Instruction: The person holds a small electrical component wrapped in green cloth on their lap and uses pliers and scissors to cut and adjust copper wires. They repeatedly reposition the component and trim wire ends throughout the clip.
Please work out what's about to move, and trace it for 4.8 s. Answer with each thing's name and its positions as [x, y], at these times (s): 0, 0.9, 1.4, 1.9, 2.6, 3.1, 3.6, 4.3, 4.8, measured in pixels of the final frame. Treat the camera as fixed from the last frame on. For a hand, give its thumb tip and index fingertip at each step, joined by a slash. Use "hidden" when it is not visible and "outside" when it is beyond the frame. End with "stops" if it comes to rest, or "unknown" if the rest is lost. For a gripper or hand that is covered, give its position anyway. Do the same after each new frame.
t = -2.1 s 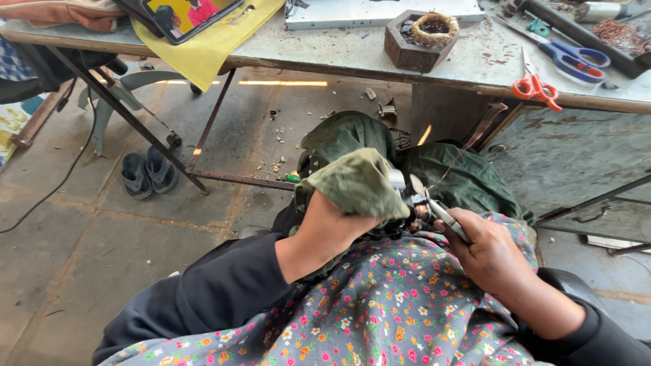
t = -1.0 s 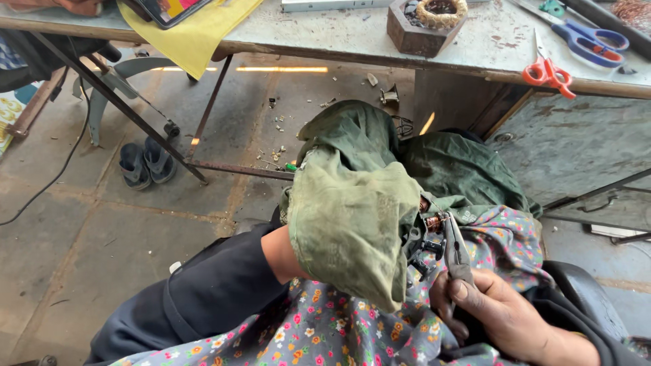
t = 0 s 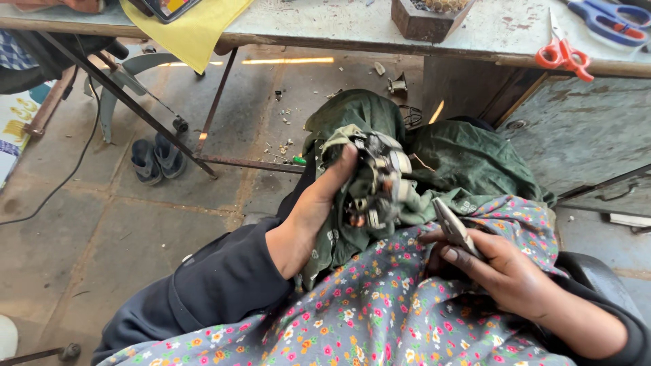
round stator with copper coils: [374, 183] [421, 192] [454, 236] [450, 262] [456, 292] [454, 296] [452, 291] [426, 234] [436, 224]
green cloth: [351, 168] [359, 169] [370, 201] [373, 212] [379, 217] [375, 222] [373, 218] [366, 175] [365, 175]
metal needle-nose pliers: [456, 230] [473, 199] [474, 190] stops
left hand: [348, 150]/[388, 173] [394, 228]/[389, 186] [415, 265]/[430, 228] [402, 299]/[430, 264] [398, 314]/[430, 287] [395, 305]/[427, 278] [396, 281]/[423, 258] [409, 216]/[412, 197] [412, 219]/[421, 190]
right hand: [447, 252]/[423, 241] [477, 212]/[479, 191] [481, 255]/[476, 212] [474, 262]/[468, 232] [474, 278]/[469, 260] [489, 277]/[475, 264] [479, 274]/[467, 259] [471, 253]/[469, 214] [475, 244]/[468, 209]

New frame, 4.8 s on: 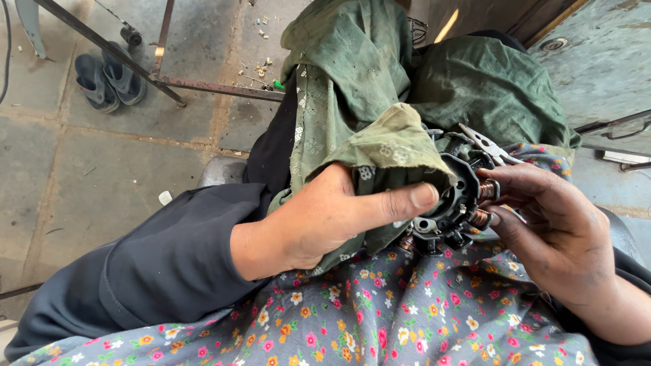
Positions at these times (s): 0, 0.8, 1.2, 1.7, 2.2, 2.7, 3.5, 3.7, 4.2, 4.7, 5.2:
round stator with copper coils: [450, 195] [481, 195] [479, 201] [423, 207] [433, 210] [427, 199] [442, 172] [444, 175] [426, 175] [392, 158] [341, 133]
green cloth: [361, 132] [373, 155] [376, 158] [367, 124] [365, 131] [364, 130] [373, 117] [374, 122] [372, 120] [378, 117] [383, 138]
left hand: [424, 198]/[436, 153] [417, 252]/[445, 212] [417, 248]/[451, 211] [405, 173]/[417, 157] [411, 174]/[432, 187] [401, 167]/[427, 203] [404, 184]/[396, 133] [410, 200]/[404, 170] [384, 156]/[408, 170] [373, 147]/[404, 167] [331, 115]/[364, 131]
right hand: [493, 216]/[491, 174] [498, 214]/[502, 183] [494, 217]/[500, 185] [485, 231]/[480, 206] [494, 212]/[485, 194] [480, 198]/[497, 164] [501, 208]/[507, 177] [491, 208]/[510, 185] [494, 207]/[522, 171] [474, 204]/[475, 174] outside

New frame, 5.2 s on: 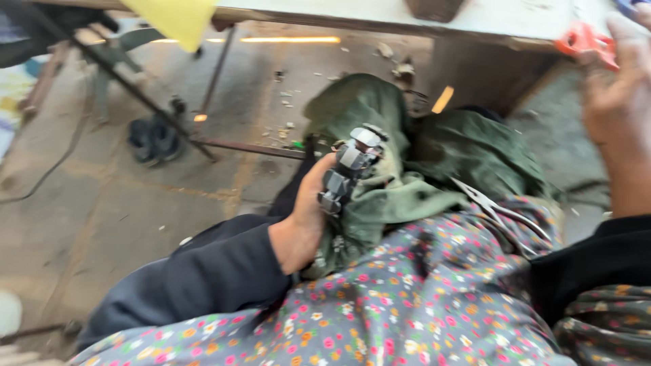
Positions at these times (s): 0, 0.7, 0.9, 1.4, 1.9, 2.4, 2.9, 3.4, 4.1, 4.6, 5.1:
round stator with copper coils: [351, 169] [344, 175] [342, 175] [341, 163] [373, 168] [385, 164] [364, 178] [364, 179] [358, 195] [346, 197] [345, 198]
green cloth: [384, 173] [378, 175] [377, 174] [376, 170] [340, 147] [333, 152] [328, 141] [336, 136] [370, 145] [373, 172] [371, 174]
orange-handled scissors: [584, 41] [575, 62] [572, 59] [534, 74] [448, 182] [479, 209] [431, 254] [442, 261] [432, 269] [420, 283] [418, 283]
left hand: [342, 155]/[369, 167] [330, 157]/[361, 168] [330, 156]/[358, 169] [327, 147]/[360, 159] [347, 157]/[388, 172] [352, 164]/[374, 153] [339, 147]/[387, 165] [338, 146]/[386, 162] [313, 137]/[380, 163] [320, 137]/[367, 169] [320, 135]/[365, 159]
right hand: [590, 62]/[607, 34] [560, 49]/[559, 41] [557, 53]/[557, 42] [523, 87]/[526, 60] [441, 223]/[419, 171] [502, 239]/[460, 202] [462, 293]/[410, 251] [475, 300]/[418, 264] [478, 310]/[412, 278] [458, 324]/[400, 285] [453, 322]/[397, 285]

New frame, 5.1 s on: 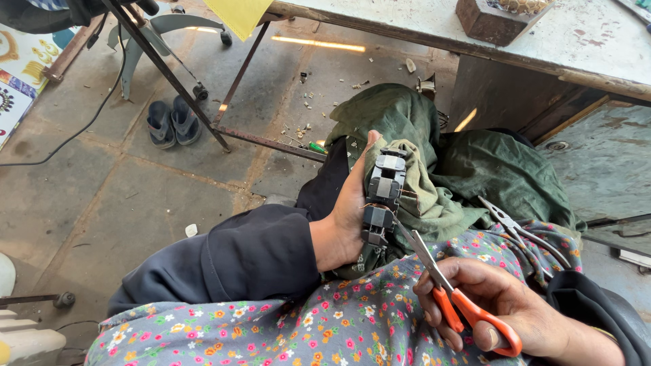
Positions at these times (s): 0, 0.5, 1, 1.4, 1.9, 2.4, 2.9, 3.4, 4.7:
round stator with copper coils: [384, 198] [377, 195] [391, 205] [375, 206] [373, 199] [372, 215] [396, 182] [422, 175] [410, 181]
green cloth: [415, 178] [409, 174] [426, 175] [416, 184] [417, 186] [416, 191] [423, 166] [405, 145] [439, 171]
orange-handled scissors: [451, 292] [446, 286] [437, 272] [438, 278] [491, 258] [434, 287] [470, 248] [489, 232] [498, 232]
left hand: [370, 133]/[411, 163] [362, 131]/[393, 164] [393, 147]/[423, 179] [397, 143]/[432, 177] [394, 142]/[426, 168] [395, 148]/[428, 176] [375, 131]/[419, 163] [406, 150]/[436, 176] [404, 164]/[434, 193]
right hand: [489, 334]/[424, 291] [486, 321]/[421, 282] [430, 314]/[432, 255] [449, 312]/[439, 254] [477, 288]/[492, 235] [450, 329]/[432, 266] [465, 285]/[465, 216] [474, 270]/[465, 200] [441, 261]/[458, 189]

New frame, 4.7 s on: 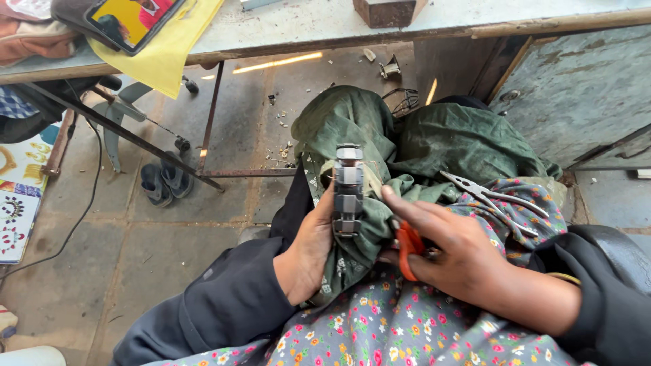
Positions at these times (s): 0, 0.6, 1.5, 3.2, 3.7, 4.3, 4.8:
round stator with copper coils: [348, 190] [345, 190] [360, 195] [350, 201] [343, 191] [353, 198] [353, 197]
green cloth: [372, 173] [370, 176] [333, 163] [320, 181] stops
orange-handled scissors: [403, 232] [404, 249] [401, 257] [483, 5] stops
left hand: [337, 176]/[375, 195] [327, 172]/[362, 187] [335, 176]/[374, 187] [333, 182]/[359, 191] [324, 176]/[358, 188] [337, 178]/[368, 192] [337, 178]/[367, 192]
right hand: [397, 260]/[385, 189] [414, 281]/[388, 210] [417, 274]/[396, 200] [469, 54]/[465, 47] [369, 201]/[357, 174] [374, 209]/[369, 199] [379, 207]/[377, 193]

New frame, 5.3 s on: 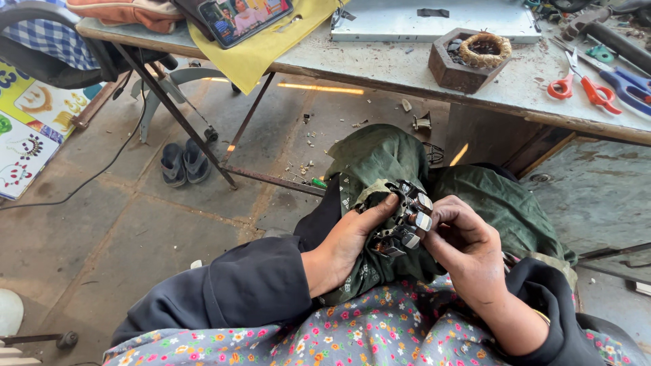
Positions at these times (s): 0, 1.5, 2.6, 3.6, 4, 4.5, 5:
round stator with copper coils: [401, 218] [403, 196] [386, 189] [391, 200] [389, 205] [386, 189] [390, 196]
green cloth: [380, 183] [371, 182] [369, 211] [374, 181] stops
orange-handled scissors: [578, 81] [578, 81] [542, 153] [475, 244] [474, 259] [479, 256] [480, 243]
left hand: [389, 198]/[407, 211] [382, 197]/[403, 205] [370, 185]/[394, 191] [381, 187]/[400, 194] [389, 192]/[392, 182] [377, 177]/[394, 183] [381, 184]/[398, 189]
right hand: [424, 233]/[427, 226] [585, 110]/[602, 104] [540, 178]/[546, 142] [476, 277]/[452, 224] [485, 294]/[456, 242] [487, 284]/[456, 231] [487, 274]/[465, 217]

